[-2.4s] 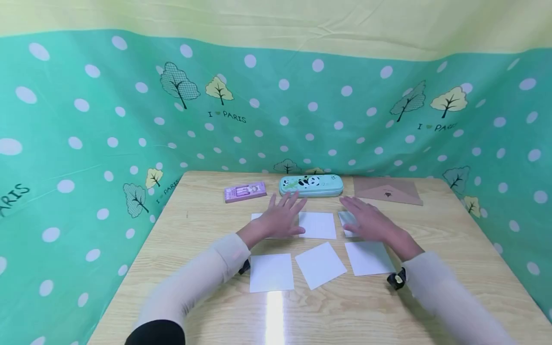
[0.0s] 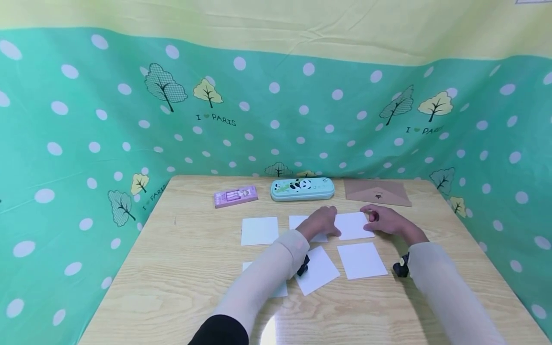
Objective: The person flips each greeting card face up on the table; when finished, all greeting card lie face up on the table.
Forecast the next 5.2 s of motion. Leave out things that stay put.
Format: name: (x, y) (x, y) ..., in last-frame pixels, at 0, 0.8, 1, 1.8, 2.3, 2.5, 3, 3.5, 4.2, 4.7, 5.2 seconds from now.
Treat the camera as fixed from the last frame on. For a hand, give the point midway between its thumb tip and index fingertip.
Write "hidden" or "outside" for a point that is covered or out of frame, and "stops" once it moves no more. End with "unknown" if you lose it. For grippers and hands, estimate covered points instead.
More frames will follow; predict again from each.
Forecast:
greeting card with plum blossoms: (354, 225) (357, 225) (357, 225) (359, 216) (363, 212) (360, 214) (359, 220) stops
left hand: (336, 226) (337, 227) (337, 226) (342, 210) (346, 211) (347, 215) (347, 219) (346, 223) (349, 231) (349, 253) (348, 259)
right hand: (361, 219) (365, 220) (366, 219) (377, 214) (374, 214) (371, 215) (366, 217) (366, 219) (372, 225) (372, 243) (371, 249)

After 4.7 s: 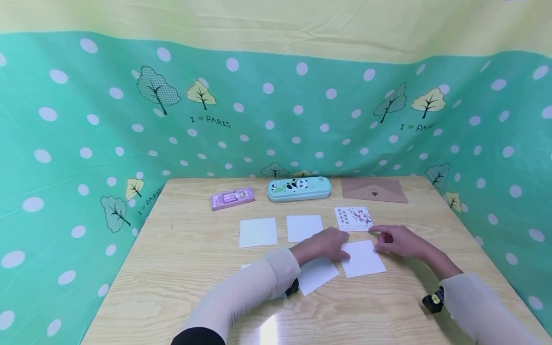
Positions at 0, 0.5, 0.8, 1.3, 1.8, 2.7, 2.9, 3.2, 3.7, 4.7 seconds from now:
greeting card with red calligraphy: (361, 259) (362, 259) (362, 256) (363, 257) (365, 259) (368, 242) (372, 237) (375, 240) (372, 249) (370, 253)
left hand: (348, 252) (347, 258) (347, 258) (348, 256) (351, 257) (348, 247) (352, 243) (356, 239) (357, 249) (356, 253)
right hand: (370, 241) (370, 246) (371, 248) (370, 248) (371, 250) (385, 245) (390, 234) (387, 235) (379, 245) (374, 249)

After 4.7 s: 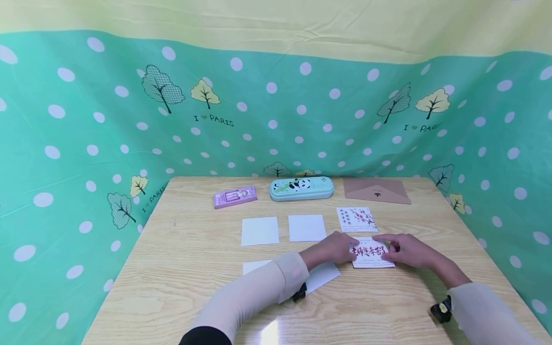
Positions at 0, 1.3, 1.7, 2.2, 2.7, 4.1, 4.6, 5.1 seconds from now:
greeting card with sunflowers: (307, 228) (307, 228) (307, 228) (307, 228) (309, 228) (309, 228) (309, 218) (310, 215)
left hand: (357, 253) (340, 237) (315, 222) (300, 223) (295, 224) (292, 224) (289, 225) (292, 217)
right hand: (375, 250) (361, 233) (343, 228) (324, 225) (318, 224) (321, 221) (325, 224) (325, 215)

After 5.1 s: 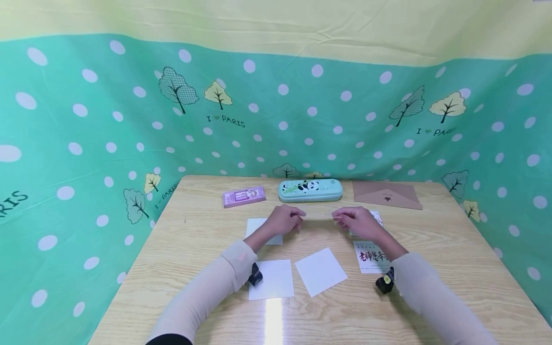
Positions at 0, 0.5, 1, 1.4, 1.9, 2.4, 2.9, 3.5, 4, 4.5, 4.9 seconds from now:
left hand: (300, 218) (304, 216) (306, 224) (307, 224) (307, 225) (308, 226) (308, 224) (309, 246) (311, 256) (311, 257) (311, 261)
right hand: (333, 217) (331, 220) (329, 223) (327, 222) (326, 223) (327, 224) (327, 227) (327, 247) (326, 260) stops

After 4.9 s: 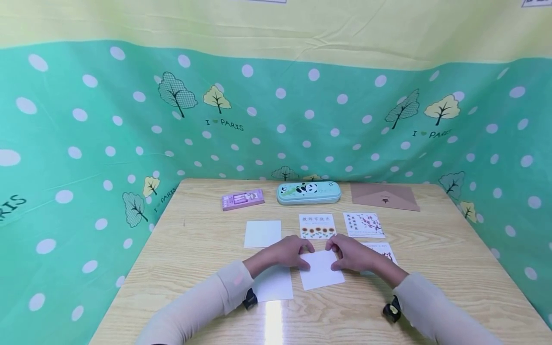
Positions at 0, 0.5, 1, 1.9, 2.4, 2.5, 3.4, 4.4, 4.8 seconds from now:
greeting card with sunflowers: (321, 269) (320, 264) (320, 255) (329, 239) (326, 251) (326, 252) (326, 256) (322, 259) (322, 259)
left hand: (310, 263) (305, 261) (304, 254) (307, 239) (312, 251) (311, 252) (312, 255) (308, 251) (290, 237)
right hand: (327, 261) (328, 260) (335, 252) (340, 242) (334, 249) (334, 251) (333, 255) (325, 245) (309, 237)

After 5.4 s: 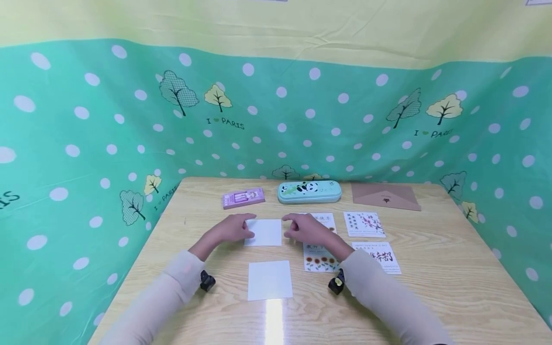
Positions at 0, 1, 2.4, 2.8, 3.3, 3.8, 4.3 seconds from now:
greeting card with sunflowers: (265, 232) (264, 233) (267, 221) (268, 216) (269, 217) (268, 223) (269, 223)
left hand: (251, 227) (246, 232) (244, 222) (245, 215) (251, 217) (254, 221) (256, 222)
right hand: (280, 228) (273, 230) (277, 222) (282, 211) (277, 214) (275, 221) (277, 223)

